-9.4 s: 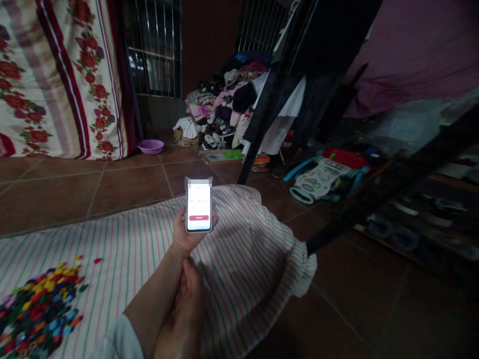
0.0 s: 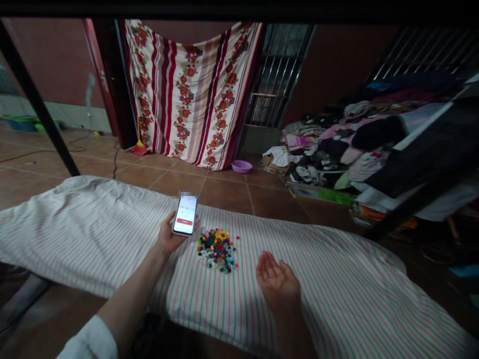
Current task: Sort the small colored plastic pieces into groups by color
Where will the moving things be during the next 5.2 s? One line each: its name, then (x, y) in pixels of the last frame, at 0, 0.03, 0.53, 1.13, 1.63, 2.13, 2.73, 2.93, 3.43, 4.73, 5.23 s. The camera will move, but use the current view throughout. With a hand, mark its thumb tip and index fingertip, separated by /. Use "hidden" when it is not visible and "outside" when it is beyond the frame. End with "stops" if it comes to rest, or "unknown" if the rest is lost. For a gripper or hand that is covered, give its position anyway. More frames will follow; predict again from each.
smartphone: (185, 214) (183, 216) (181, 230) (166, 229) (171, 231) (169, 232) (172, 232) (172, 233) (171, 234) (168, 231) (165, 231)
pile of small colored plastic pieces: (217, 249) (217, 249) (217, 249) (217, 249) (210, 242) (214, 248) (213, 247) (211, 246) (209, 243) (205, 242) (203, 244)
left hand: (179, 213)/(191, 210) (177, 214)/(189, 212) (171, 227)/(185, 225) (159, 227)/(172, 224) (162, 228)/(176, 225) (161, 229)/(175, 226) (164, 228)/(177, 226) (163, 229)/(176, 226) (163, 231)/(176, 228) (160, 227)/(174, 225) (157, 228)/(171, 226)
right hand: (276, 262)/(271, 254) (274, 262)/(270, 253) (268, 257)/(264, 249) (246, 259)/(251, 251) (202, 250)/(208, 232) (216, 237)/(219, 229) (211, 241)/(214, 233) (211, 265)/(212, 238) (212, 253)/(210, 234) (193, 245)/(199, 235) (205, 253)/(204, 248)

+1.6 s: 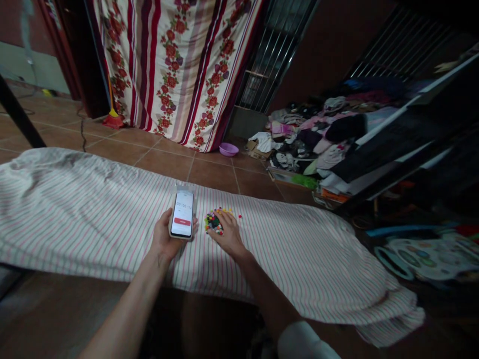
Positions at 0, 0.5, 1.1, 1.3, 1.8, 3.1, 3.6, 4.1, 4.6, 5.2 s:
right hand: (210, 230)/(214, 214) (223, 217)/(223, 210) (218, 221)/(218, 214) (220, 243)/(218, 218) (220, 232)/(215, 215) (201, 226)/(204, 216) (214, 233)/(212, 228) (228, 244)/(230, 226) (225, 229)/(224, 219) (210, 232)/(209, 224)

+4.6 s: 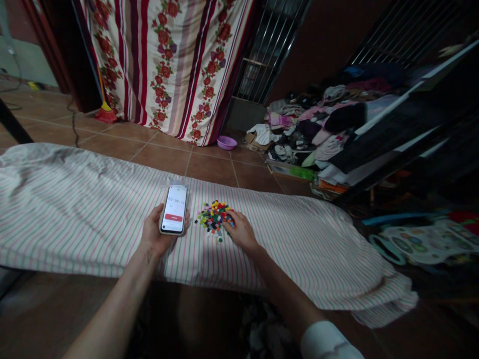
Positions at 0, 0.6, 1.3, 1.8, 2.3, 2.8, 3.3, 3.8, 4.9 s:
right hand: (224, 222)/(223, 212) (209, 226)/(208, 217) (215, 236)/(213, 228) (211, 238)/(208, 230) (213, 234)/(209, 232) (207, 230)/(204, 229) (229, 225)/(228, 219) (235, 237)/(232, 228) (226, 237)/(218, 239)

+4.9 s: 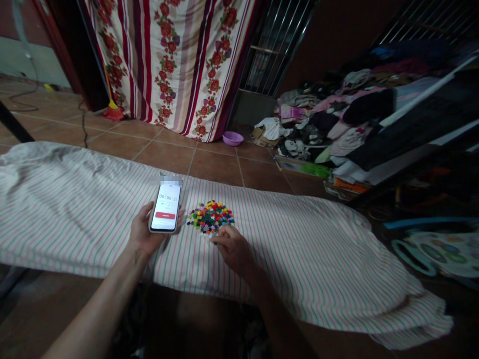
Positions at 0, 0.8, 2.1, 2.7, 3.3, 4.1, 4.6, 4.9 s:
right hand: (220, 240)/(210, 242) (227, 218)/(224, 215) (229, 218)/(219, 223) (245, 213)/(236, 216) (237, 212)/(226, 214) (227, 210)/(218, 212) (224, 211)/(215, 213) (223, 212)/(214, 219)

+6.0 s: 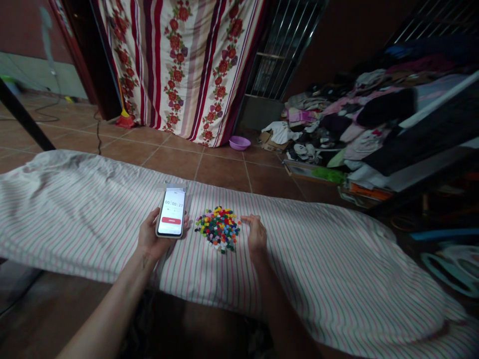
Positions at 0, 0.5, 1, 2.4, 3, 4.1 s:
smartphone: (172, 211) (172, 212) (171, 212) (163, 188) (148, 185) (143, 189)
left hand: (163, 210)/(177, 206) (163, 211)/(177, 206) (162, 211)/(176, 206) (155, 187)/(169, 187) (140, 185)/(156, 185) (116, 194)/(128, 192)

